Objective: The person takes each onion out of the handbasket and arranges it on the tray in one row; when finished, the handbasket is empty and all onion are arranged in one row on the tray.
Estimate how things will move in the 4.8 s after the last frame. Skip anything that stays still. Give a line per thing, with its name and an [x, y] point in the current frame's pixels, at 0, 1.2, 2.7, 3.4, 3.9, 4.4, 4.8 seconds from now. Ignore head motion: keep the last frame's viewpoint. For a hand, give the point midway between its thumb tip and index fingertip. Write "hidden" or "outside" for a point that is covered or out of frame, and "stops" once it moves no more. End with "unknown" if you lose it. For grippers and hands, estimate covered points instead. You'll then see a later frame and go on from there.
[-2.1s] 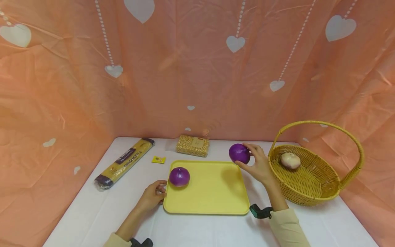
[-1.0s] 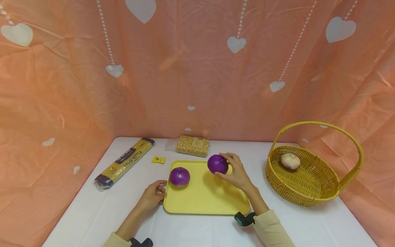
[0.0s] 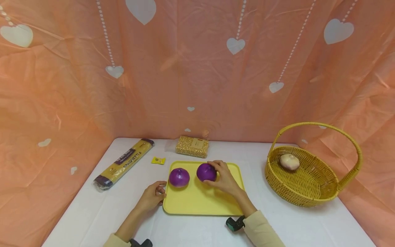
right hand: [203, 173] [201, 177] [207, 171] [224, 165] [236, 162] unknown

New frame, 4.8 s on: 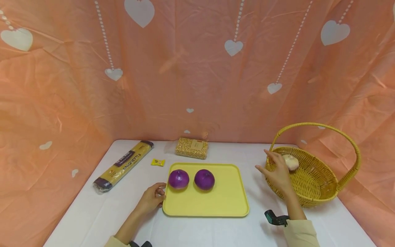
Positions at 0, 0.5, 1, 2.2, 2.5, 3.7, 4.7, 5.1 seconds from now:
right hand: [259, 159] [265, 158] [270, 158] [279, 155] [280, 154] [286, 154] [289, 155] [289, 155]

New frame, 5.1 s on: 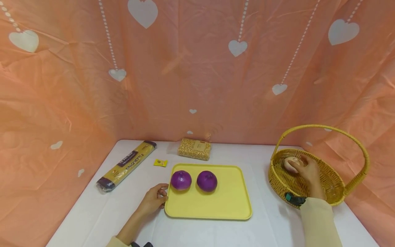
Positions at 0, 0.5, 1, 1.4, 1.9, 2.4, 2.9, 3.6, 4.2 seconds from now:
white onion: [293, 164] [293, 164] [293, 164] [293, 163] [293, 164] [293, 164] [292, 158] [289, 155] [277, 153]
right hand: [294, 158] [293, 160] [292, 161] [292, 162] [291, 164] [291, 163] [292, 156] [289, 154] [278, 154]

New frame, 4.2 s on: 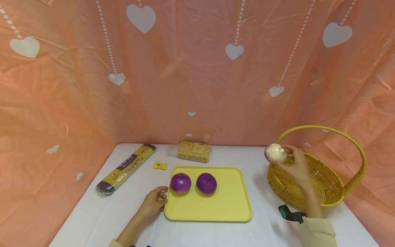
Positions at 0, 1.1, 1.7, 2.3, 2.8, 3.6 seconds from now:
white onion: [275, 154] [247, 167] [237, 177] [234, 179] [233, 182] [233, 183]
right hand: [276, 155] [245, 167] [235, 176] [232, 179] [230, 181] [230, 182]

